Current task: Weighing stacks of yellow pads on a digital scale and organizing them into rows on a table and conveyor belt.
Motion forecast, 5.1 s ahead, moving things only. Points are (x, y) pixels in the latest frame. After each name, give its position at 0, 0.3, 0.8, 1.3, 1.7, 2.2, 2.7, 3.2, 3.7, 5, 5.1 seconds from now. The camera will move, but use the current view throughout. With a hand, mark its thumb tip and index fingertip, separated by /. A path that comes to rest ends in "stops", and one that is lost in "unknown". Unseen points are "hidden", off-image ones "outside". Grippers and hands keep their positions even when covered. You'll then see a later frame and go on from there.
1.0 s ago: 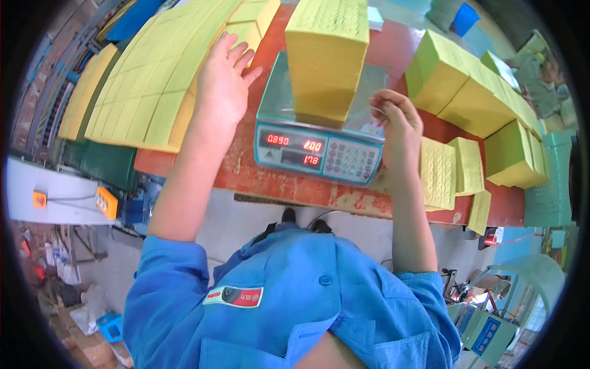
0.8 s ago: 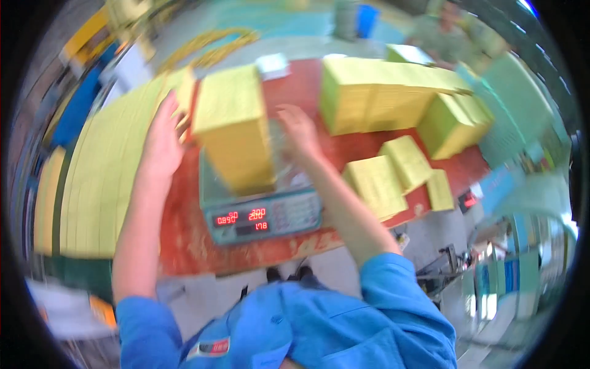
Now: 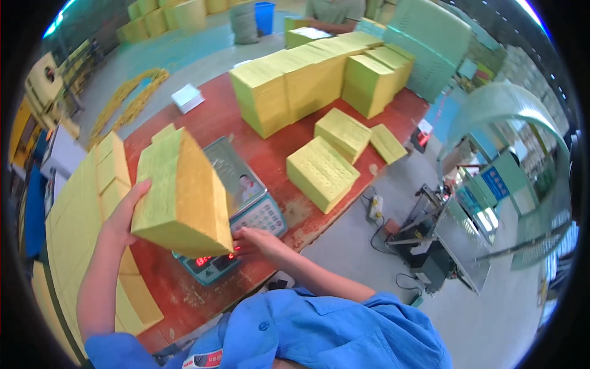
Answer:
tall stack of yellow pads: (183, 194) (191, 202) (277, 123) (349, 86) (339, 98) (346, 96) (355, 90) (354, 95) stops
short stack of yellow pads: hidden (120, 204) (120, 204) (120, 204) (120, 204) (120, 204) (120, 204) (120, 204) (120, 204) (135, 214) (138, 214)
medium stack of yellow pads: hidden hidden hidden hidden hidden hidden hidden (111, 253) (111, 253) (114, 266) (116, 263)
left hand: (150, 182)/(167, 184) (147, 196)/(166, 194) (198, 136)/(215, 124) (337, 78)/(336, 84) (334, 85)/(333, 95) (349, 83)/(339, 96) (358, 84)/(344, 91) (304, 100)/(283, 105) (126, 244)/(133, 244) (136, 243)/(115, 225) (138, 271)/(121, 249)
right hand: (244, 229)/(234, 236) (235, 227)/(225, 229) (338, 146)/(323, 144) (374, 102)/(362, 103) (359, 117)/(345, 120) (363, 117)/(352, 118) (369, 127)/(360, 128) (367, 111)/(357, 109) (186, 226)/(177, 226) (126, 202)/(121, 190) (121, 205)/(116, 192)

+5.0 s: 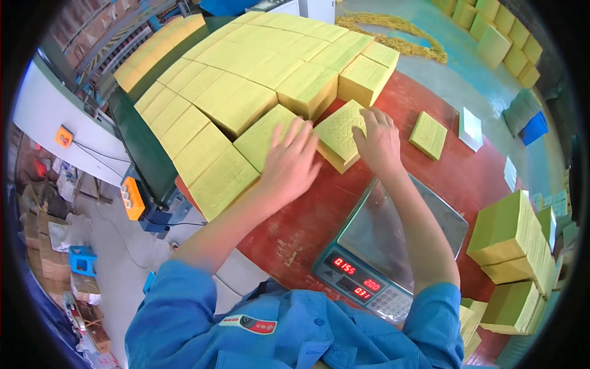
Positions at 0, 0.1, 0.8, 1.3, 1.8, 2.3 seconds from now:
short stack of yellow pads: (343, 137) (342, 136) (313, 159) (278, 249) (276, 255) (405, 230)
left hand: (316, 160)/(324, 126) (281, 173)/(298, 145) (270, 160)/(275, 134) (262, 257)/(261, 224) (260, 255)/(267, 231) (364, 242)/(383, 227)
right hand: (357, 128)/(366, 114) (346, 117)/(355, 103) (304, 149)/(308, 137) (294, 256)/(293, 237) (276, 293)/(272, 279) (366, 290)/(409, 272)

